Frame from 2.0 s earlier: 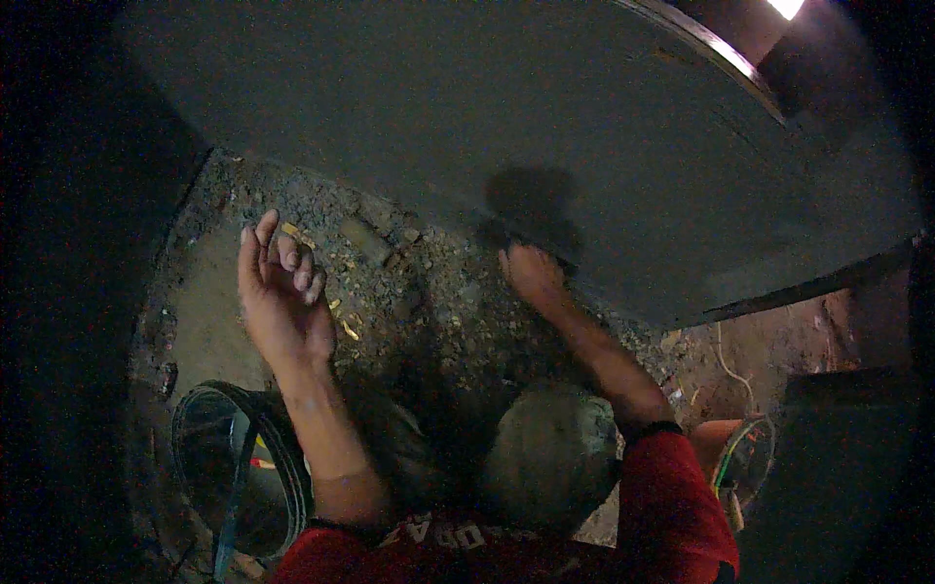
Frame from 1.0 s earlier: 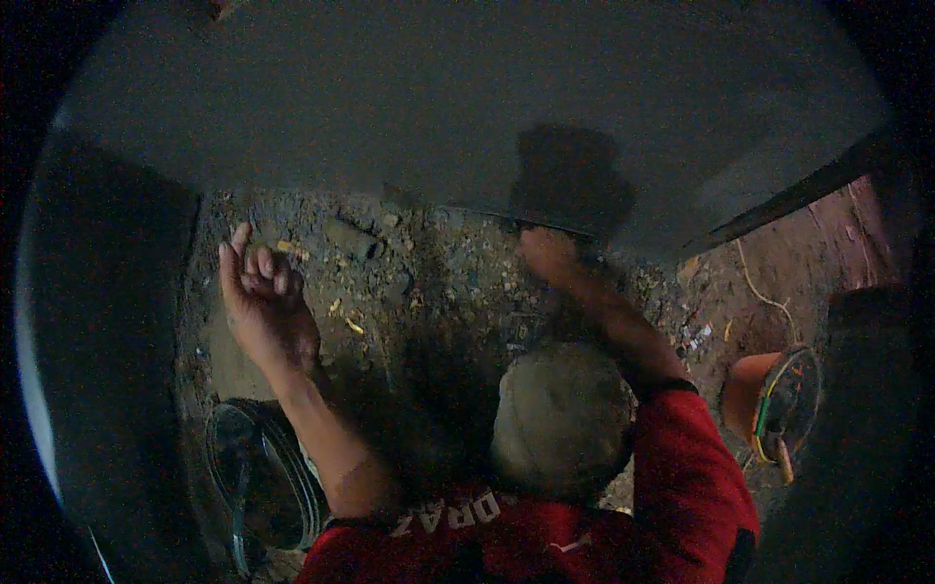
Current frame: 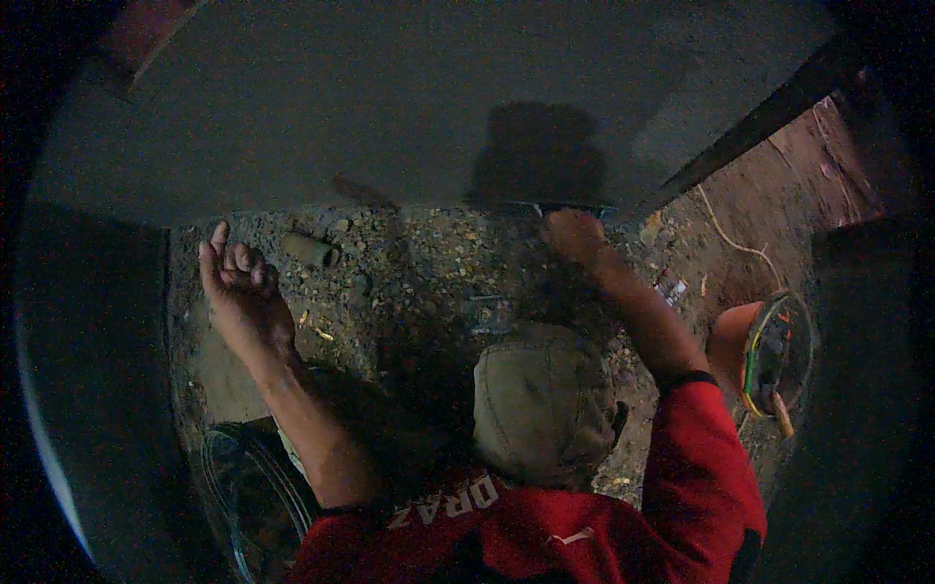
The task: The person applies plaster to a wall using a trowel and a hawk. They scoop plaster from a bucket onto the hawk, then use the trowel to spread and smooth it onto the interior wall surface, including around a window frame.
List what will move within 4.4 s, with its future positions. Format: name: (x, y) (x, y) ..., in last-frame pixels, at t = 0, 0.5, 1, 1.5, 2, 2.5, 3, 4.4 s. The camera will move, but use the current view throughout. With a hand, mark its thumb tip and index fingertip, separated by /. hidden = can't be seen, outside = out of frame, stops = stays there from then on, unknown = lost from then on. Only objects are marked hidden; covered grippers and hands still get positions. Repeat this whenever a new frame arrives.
rectangular steel plastering trowel: (555, 209) (559, 232) (463, 142) (600, 195) (387, 90) (605, 223) (505, 135) (777, 313)
left hand: (205, 247)/(226, 223) (208, 234)/(230, 218) (204, 254)/(227, 233) (222, 240)/(242, 225) (222, 221)/(245, 210) (227, 230)/(252, 218) (248, 224)/(266, 213) (648, 352)/(652, 362)
right hand: (544, 230)/(555, 225) (556, 252)/(564, 241) (463, 182)/(491, 183) (589, 223)/(609, 222) (376, 129)/(416, 129) (586, 247)/(610, 256) (502, 176)/(536, 176) (772, 332)/(767, 323)

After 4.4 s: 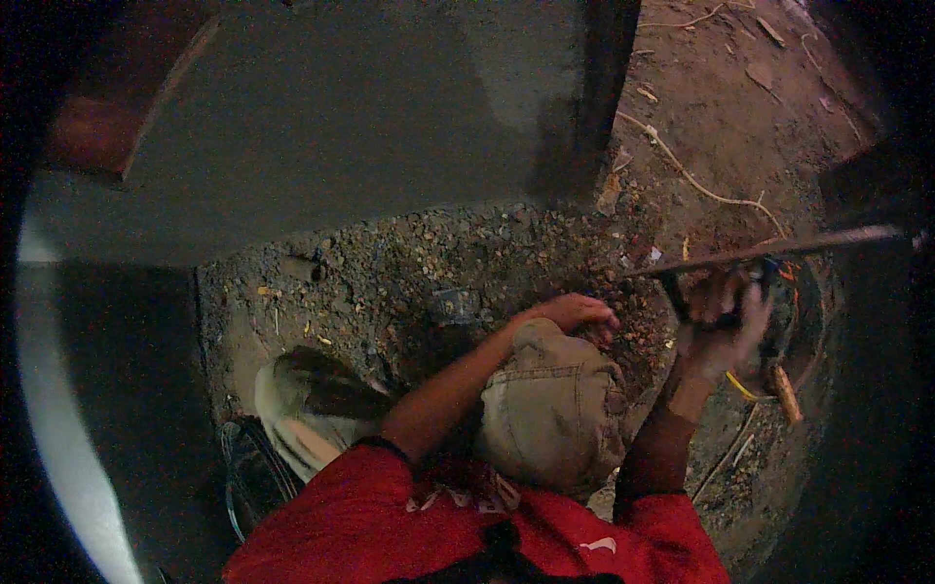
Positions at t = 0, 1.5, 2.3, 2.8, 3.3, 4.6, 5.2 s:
rectangular steel plastering trowel: (752, 257) (623, 216) (659, 255) (674, 274) (782, 324) (644, 322) outside
small wooden-handled trowel: (777, 368) (808, 352) (765, 364) (768, 393) (818, 348) (719, 446) (719, 446)
left hand: (604, 317)/(616, 327) (567, 259)/(578, 247) (598, 275)/(604, 263) (620, 293)/(629, 283) (714, 366)/(730, 354) (589, 358)/(604, 363) (321, 318)/(352, 327)
right hand: (747, 281)/(742, 270) (808, 401)/(817, 406) (760, 385)/(760, 403) (740, 447)/(742, 432) (725, 416)/(762, 422) (698, 331)/(670, 292) (464, 26)/(541, 15)

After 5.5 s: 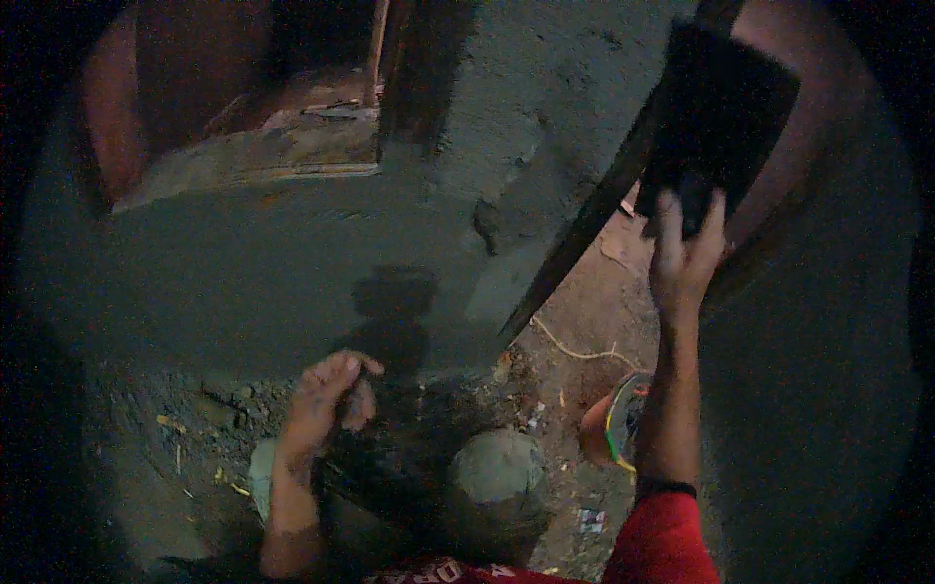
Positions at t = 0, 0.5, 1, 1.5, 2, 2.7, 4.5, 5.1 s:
rectangular steel plastering trowel: (713, 131) (558, 169) (719, 101) (709, 151) (658, 192) (726, 134) (504, 261) (415, 317)
left hand: (355, 357)/(376, 374) (384, 349)/(398, 363) (386, 356)/(400, 369) (389, 355)/(401, 365) (380, 364)/(390, 371) (393, 367)/(403, 372) (334, 394)/(343, 397) (335, 392)/(345, 395)
right hand: (668, 194)/(682, 189) (580, 207)/(609, 193) (712, 124)/(704, 146) (680, 167)/(678, 180) (651, 216)/(638, 228) (740, 72)/(722, 68) (489, 310)/(491, 319) (447, 341)/(447, 336)

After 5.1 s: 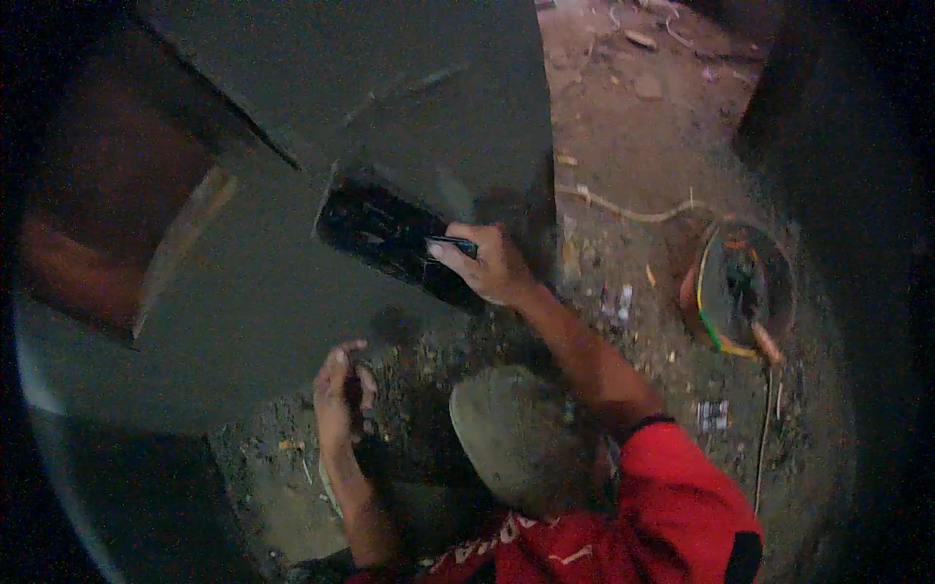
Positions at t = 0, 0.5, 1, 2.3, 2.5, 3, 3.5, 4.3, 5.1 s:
rectangular steel plastering trowel: (397, 238) (442, 276) (575, 231) (521, 271) (546, 194) (562, 270) (577, 226) (572, 220) (571, 217)
left hand: (342, 352)/(363, 350) (341, 340)/(364, 339) (372, 311)/(398, 313) (383, 319)/(405, 320) (381, 317)/(401, 319) (391, 312)/(413, 313) (380, 315)/(402, 317) (377, 305)/(400, 308) (358, 323)/(385, 323)
right hand: (441, 249)/(451, 243) (462, 291)/(484, 276) (565, 255)/(571, 233) (555, 282)/(562, 269) (564, 226)/(575, 208) (572, 291)/(575, 276) (583, 253)/(591, 237) (579, 248)/(577, 225) (573, 248)/(578, 235)

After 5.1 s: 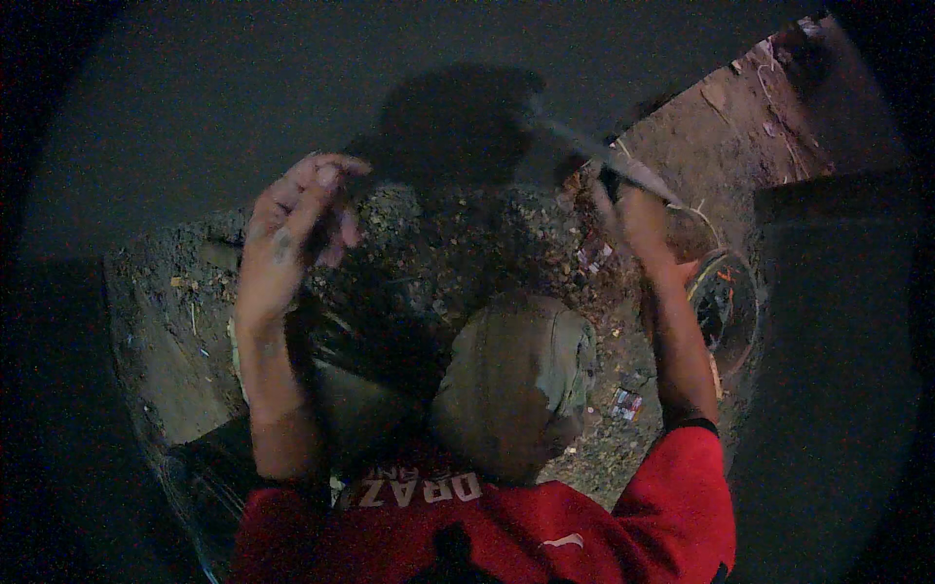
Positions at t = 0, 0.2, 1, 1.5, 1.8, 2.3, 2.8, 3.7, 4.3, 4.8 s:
rectangular steel plastering trowel: (606, 156) (512, 198) (531, 97) (527, 159) (679, 45) (622, 120) (559, 194) (780, 63) (610, 141) hidden
left hand: (331, 162)/(363, 174) (359, 151)/(387, 165) (386, 165)/(401, 180) (402, 152)/(417, 168) (384, 159)/(401, 173) (371, 171)/(379, 186) (435, 149)/(440, 170) (470, 185)/(479, 206) (451, 195)/(456, 212) (428, 185)/(438, 202)
right hand: (593, 186)/(601, 176) (538, 221)/(546, 219) (548, 140)/(554, 164) (547, 183)/(569, 182) (652, 91)/(639, 120) (615, 144)/(596, 166) (574, 215)/(582, 209) (729, 84)/(708, 114) (606, 168)/(626, 156) unknown

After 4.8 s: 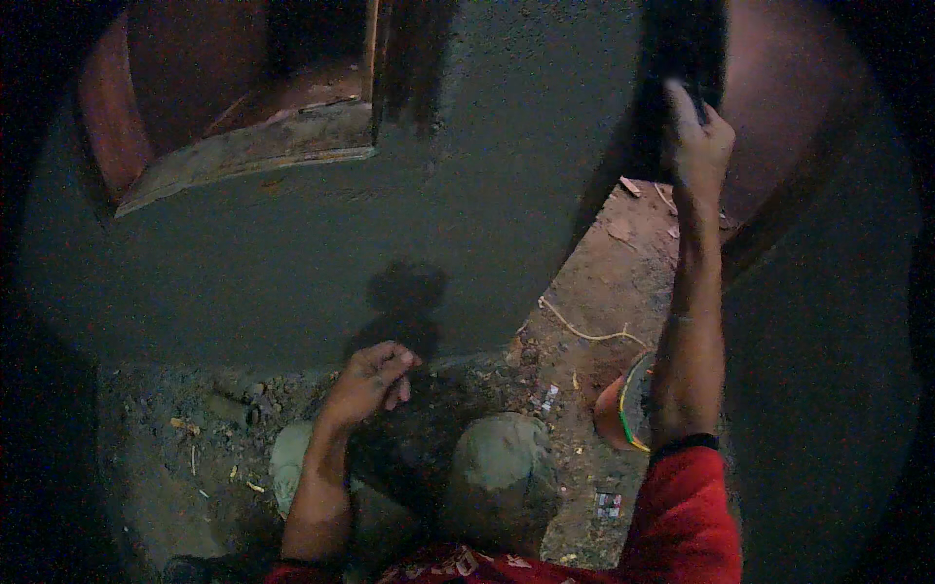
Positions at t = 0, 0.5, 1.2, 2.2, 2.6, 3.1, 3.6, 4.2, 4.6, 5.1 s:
rectangular steel plastering trowel: (679, 80) (705, 84) (489, 350) (659, 385) (582, 408) (555, 383) (545, 393) (551, 401) (561, 394) (654, 417)
small wooden-handled trowel: (666, 425) (666, 425) (666, 425) (666, 425) (666, 425) (639, 435) (647, 417) (618, 450) (633, 455) (674, 434)
left hand: (408, 356)/(415, 368) (397, 357)/(403, 371) (412, 362)/(412, 373) (570, 412)/(573, 435) (543, 403)/(557, 413) (518, 399)/(532, 406) (517, 399)/(532, 406) (523, 409)/(539, 414) (531, 404)/(546, 410) (625, 423)/(634, 432)
right hand: (673, 83)/(666, 101) (696, 82)/(698, 93) (510, 349)/(514, 349) (642, 401)/(640, 392) (610, 423)/(598, 412) (639, 458)/(647, 454) (665, 408)/(666, 407) (623, 464)/(620, 479) (630, 480)/(619, 481) (631, 474)/(660, 464)

